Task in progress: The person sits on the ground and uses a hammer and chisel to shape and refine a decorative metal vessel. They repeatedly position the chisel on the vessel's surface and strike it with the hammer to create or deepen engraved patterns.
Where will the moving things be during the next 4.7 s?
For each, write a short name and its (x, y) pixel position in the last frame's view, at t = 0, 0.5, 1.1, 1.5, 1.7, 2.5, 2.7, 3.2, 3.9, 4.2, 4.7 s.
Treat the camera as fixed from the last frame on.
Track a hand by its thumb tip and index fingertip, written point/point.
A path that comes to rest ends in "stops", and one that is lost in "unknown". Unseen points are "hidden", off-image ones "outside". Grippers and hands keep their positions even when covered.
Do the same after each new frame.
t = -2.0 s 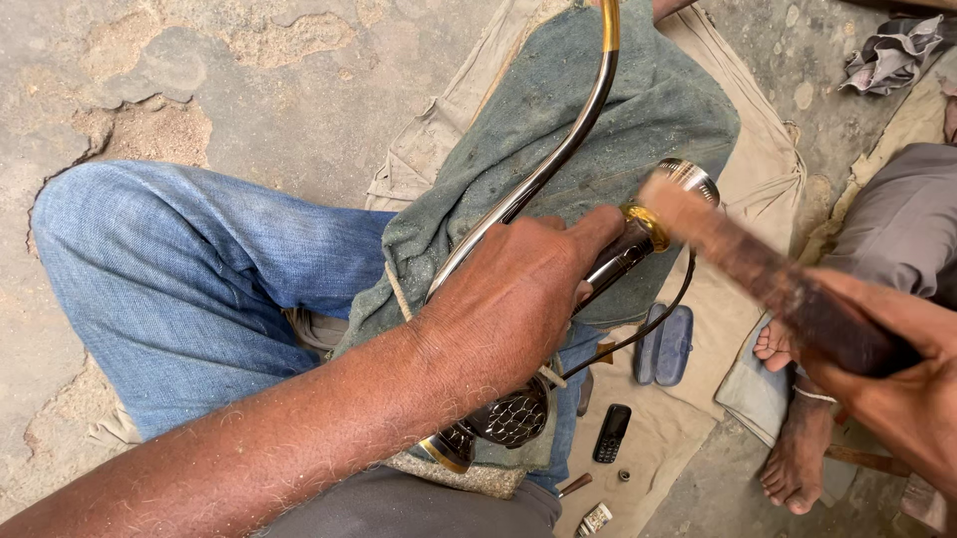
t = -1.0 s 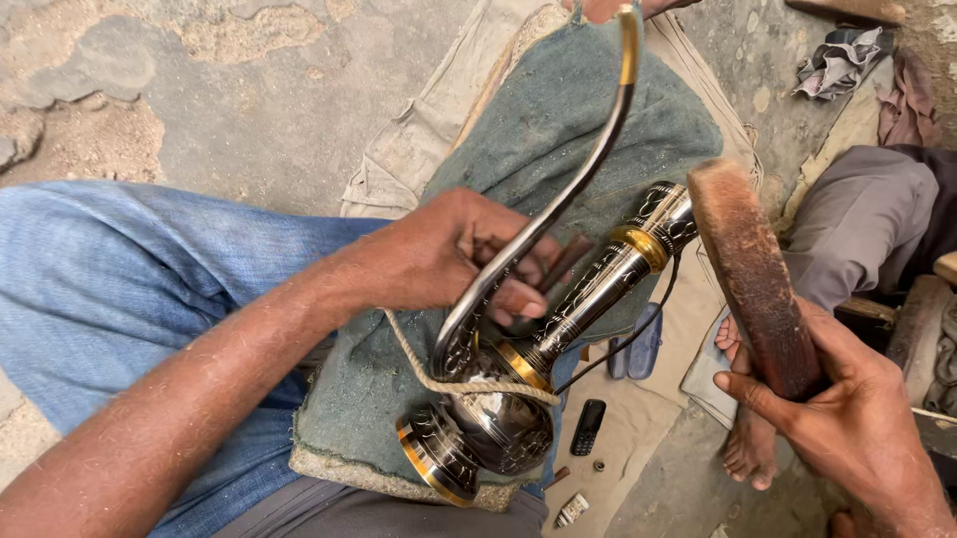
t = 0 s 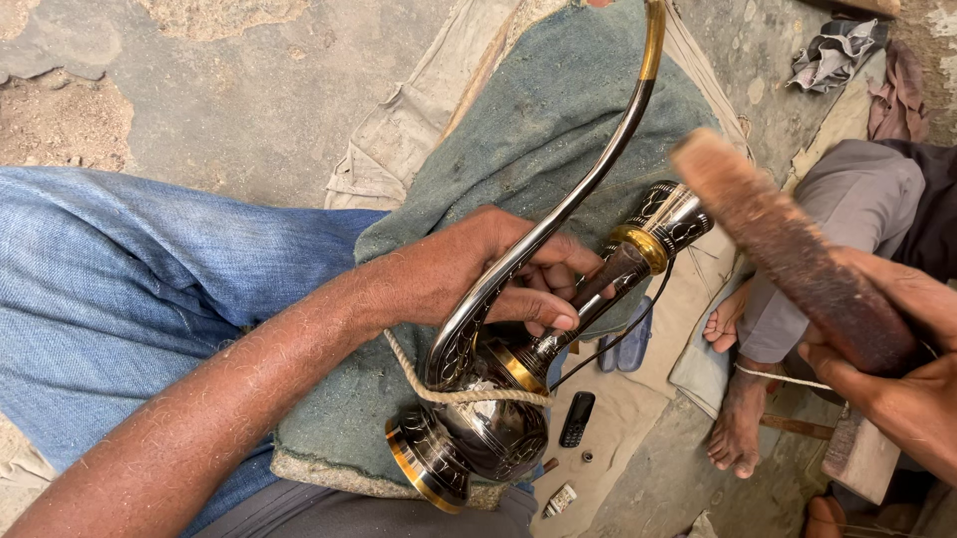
wooden mallet stick: (800, 257) (795, 298) (921, 323) (846, 246) (930, 333) (860, 264) (914, 279) (823, 256) (803, 264) (836, 226) (849, 335)
small metal chisel: (598, 279) (593, 285) (592, 275) (563, 256) (488, 214) (714, 265) (721, 266) (724, 259) (701, 246) (694, 240) (680, 237)
left hand: (571, 322)/(609, 280) (567, 326)/(601, 289) (572, 318)/(591, 280) (550, 301)/(560, 280) (481, 254)/(492, 222) (680, 295)/(731, 243) (685, 296)/(748, 245) (689, 296)/(755, 241) (668, 286)/(711, 229) (669, 283)/(709, 225) (649, 276)/(674, 225)
right hand: (818, 350)/(826, 282) (805, 363)/(806, 304) (873, 294)/(861, 311) (811, 336)/(859, 266) (872, 388)/(894, 307) (794, 351)/(823, 314) (809, 343)/(829, 305) (779, 350)/(798, 311) (796, 341)/(800, 291) (789, 316)/(810, 295) (843, 294)/(849, 275)

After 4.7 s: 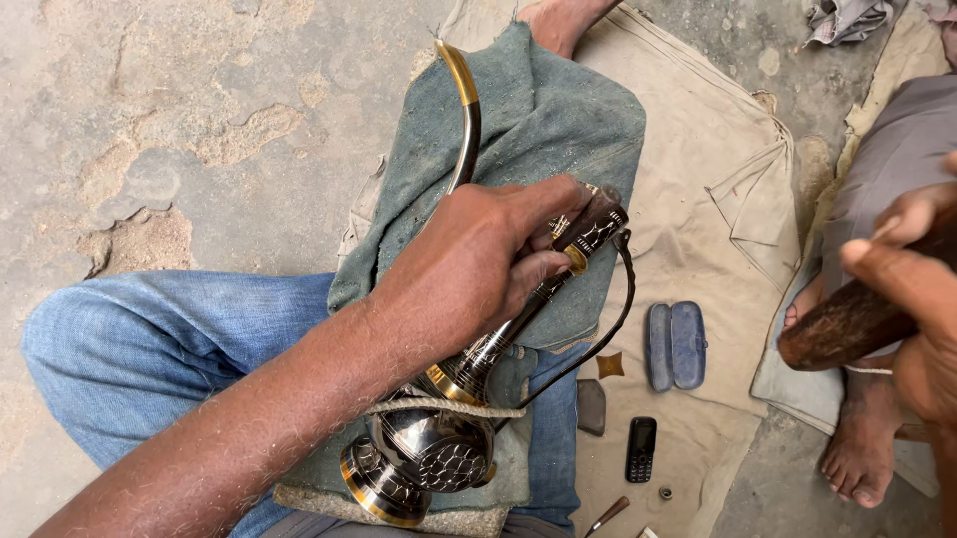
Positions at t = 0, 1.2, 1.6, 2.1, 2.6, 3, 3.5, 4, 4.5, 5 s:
wooden mallet stick: (882, 299) (782, 243) (899, 228) (783, 222) (901, 193) (900, 233) (787, 205) (657, 335) (633, 337) (704, 351)
small metal chisel: (580, 227) (618, 227) (618, 218) (612, 214) (608, 210) (602, 208) (602, 207) (357, 209) (399, 206) (548, 218)
left hand: (560, 272)/(572, 217) (598, 266)/(637, 202) (600, 255)/(634, 195) (589, 252)/(609, 204) (587, 254)/(603, 200) (583, 251)/(605, 191) (595, 242)/(623, 184) (394, 236)/(373, 183) (421, 237)/(414, 184) (528, 251)/(528, 234)
right hand: (859, 252)/(861, 229) (811, 316)/(799, 268) (815, 306)/(812, 271) (855, 290)/(837, 254) (825, 292)/(819, 304) (843, 295)/(835, 248) (823, 296)/(827, 247) (597, 368)/(611, 350) (578, 351)/(593, 335) (637, 383)/(663, 352)

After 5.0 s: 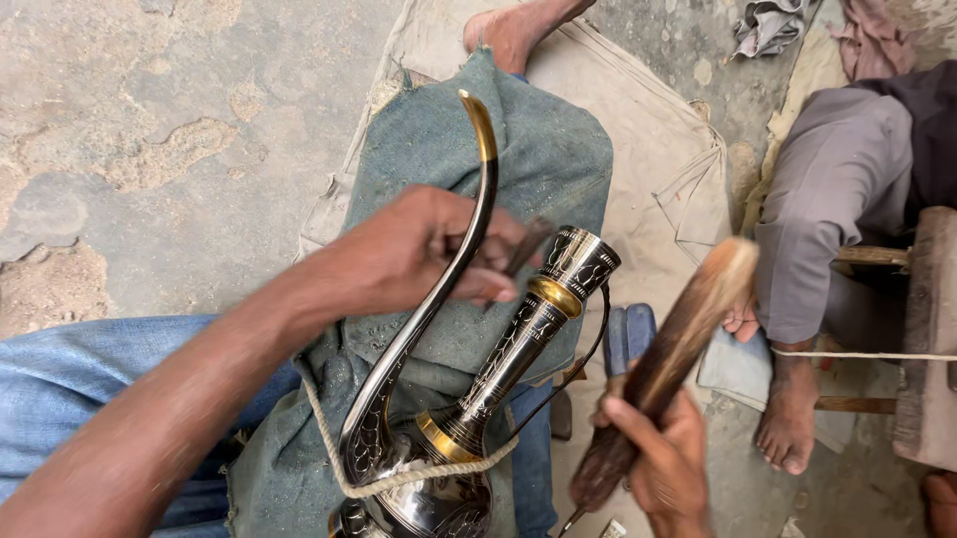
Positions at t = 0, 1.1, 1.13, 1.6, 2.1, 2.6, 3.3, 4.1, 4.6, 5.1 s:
wooden mallet stick: (668, 366) (891, 137) (890, 138) outside outside (945, 339) (820, 203) (837, 171) (830, 183) (872, 135)
small metal chisel: (523, 254) (581, 235) (580, 235) (584, 231) (586, 234) (534, 238) (574, 247) (573, 250) (568, 249) (566, 248)
left hand: (506, 288)/(503, 269) (570, 281)/(583, 231) (569, 282)/(583, 233) (568, 276)/(592, 219) (573, 280)/(593, 238) (530, 289)/(552, 253) (557, 303)/(584, 253) (559, 307)/(586, 257) (556, 306)/(584, 260) (552, 301)/(583, 256)
right hand: (610, 402)/(630, 368) (829, 256)/(862, 216) (832, 260)/(858, 214) (861, 263)/(866, 206) (847, 268)/(853, 199) (833, 322)/(876, 258) (865, 325)/(869, 223) (892, 292)/(890, 196) (875, 294)/(869, 203) (868, 293)/(850, 219)

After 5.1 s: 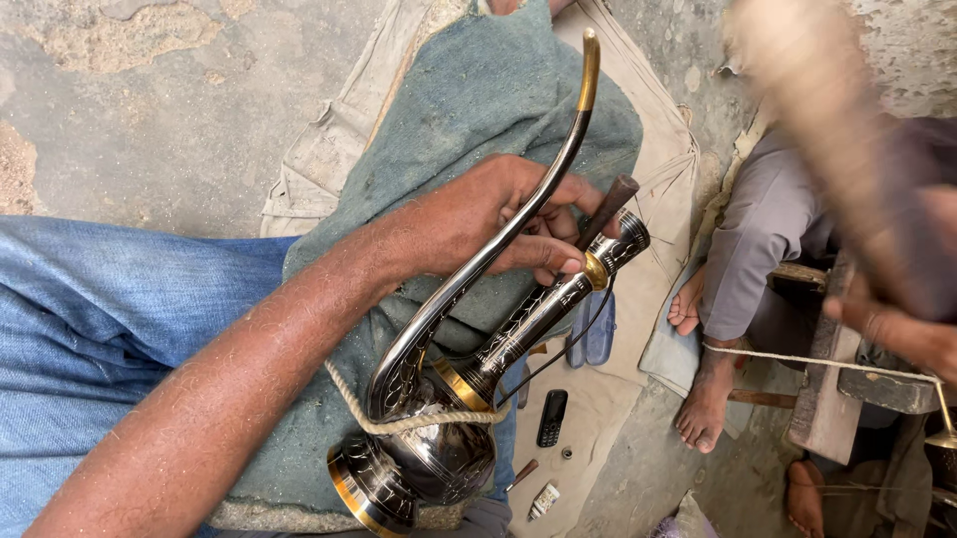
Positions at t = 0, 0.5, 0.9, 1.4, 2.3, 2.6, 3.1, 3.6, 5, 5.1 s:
wooden mallet stick: (852, 164) (808, 199) (890, 127) (906, 122) (789, 308) (685, 343) (717, 379) (631, 356) (637, 346) (652, 341)
small metal chisel: (601, 218) (602, 217) (601, 213) (600, 212) (433, 136) (597, 375) (591, 349) (590, 341) (582, 330) (583, 329)
left hand: (582, 268)/(613, 229) (581, 263)/(611, 224) (584, 261)/(601, 228) (582, 261)/(604, 222) (435, 173)/(458, 116) (561, 390)/(604, 355) (562, 372)/(606, 331) (561, 366)/(602, 324) (551, 356)/(602, 311) (549, 355)/(601, 311)
right hand: (818, 302)/(817, 236) (805, 286)/(821, 243) (813, 282)/(822, 234) (819, 299)/(825, 245) (728, 366)/(737, 317) (629, 418)/(647, 379) (637, 435)/(655, 408) (630, 429)/(649, 420) (650, 418)/(665, 400) (647, 408)/(665, 402)

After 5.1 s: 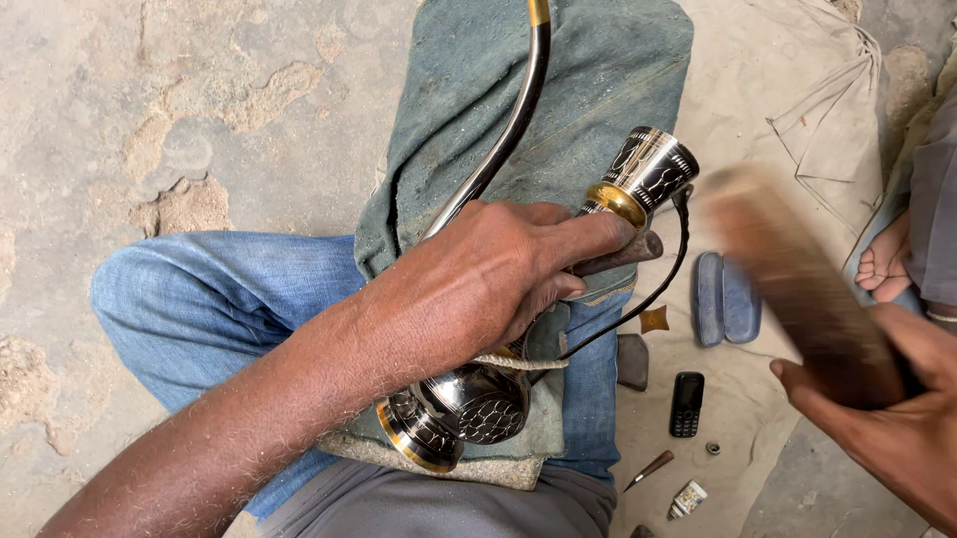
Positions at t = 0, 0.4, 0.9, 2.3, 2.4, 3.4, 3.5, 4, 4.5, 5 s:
wooden mallet stick: (804, 296) (923, 355) outside outside outside outside outside (842, 300) outside outside
small metal chisel: (615, 259) (610, 260) (610, 255) (592, 222) (595, 216) (576, 211) (552, 208) (661, 101) (729, 124) (724, 122)
left hand: (579, 291)/(633, 234) (569, 295)/(628, 244) (564, 277)/(632, 233) (567, 269)/(595, 232) (566, 266)/(605, 221) (554, 260)/(588, 228) (543, 248)/(555, 231) (631, 173)/(657, 130) (697, 170)/(750, 88) (689, 172)/(747, 92)
right hand: (804, 382)/(833, 375) (822, 390)/(854, 369) (832, 372)/(864, 362) (877, 379)/(910, 320) (953, 356)/outside outside (918, 343)/outside (787, 370)/(802, 321) (938, 288)/outside (943, 266)/outside

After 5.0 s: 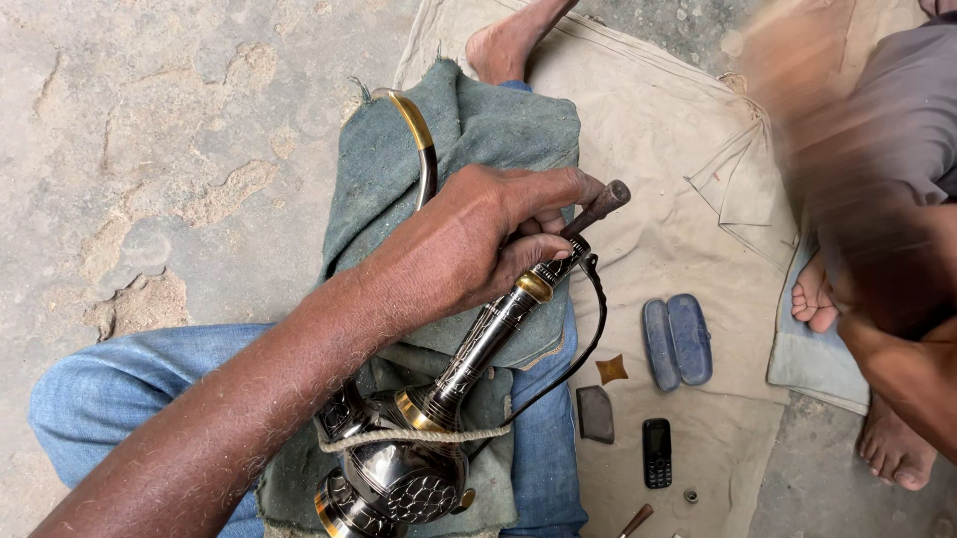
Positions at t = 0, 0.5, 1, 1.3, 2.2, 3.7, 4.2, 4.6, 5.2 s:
wooden mallet stick: (852, 187) (780, 231) (801, 204) (940, 213) outside outside (934, 158) outside (956, 127)
small metal chisel: (591, 214) (589, 211) (582, 208) (582, 197) (580, 196) (640, 172) (640, 179) (636, 175) (630, 171)
left hand: (571, 255)/(604, 190) (576, 249)/(608, 186) (572, 244)/(593, 185) (568, 235)/(586, 177) (569, 237)/(587, 167) (616, 174)/(646, 97) (611, 222)/(652, 152) (604, 217)/(637, 152) (609, 209)/(641, 148)
right hand: (830, 308)/(835, 278) (832, 327)/(836, 308) (840, 308)/(846, 296) (850, 295)/(860, 281) (898, 282)/(900, 267) (879, 276)/(922, 218) (860, 294)/(885, 233) (864, 285)/(890, 233) (869, 273)/(898, 227)

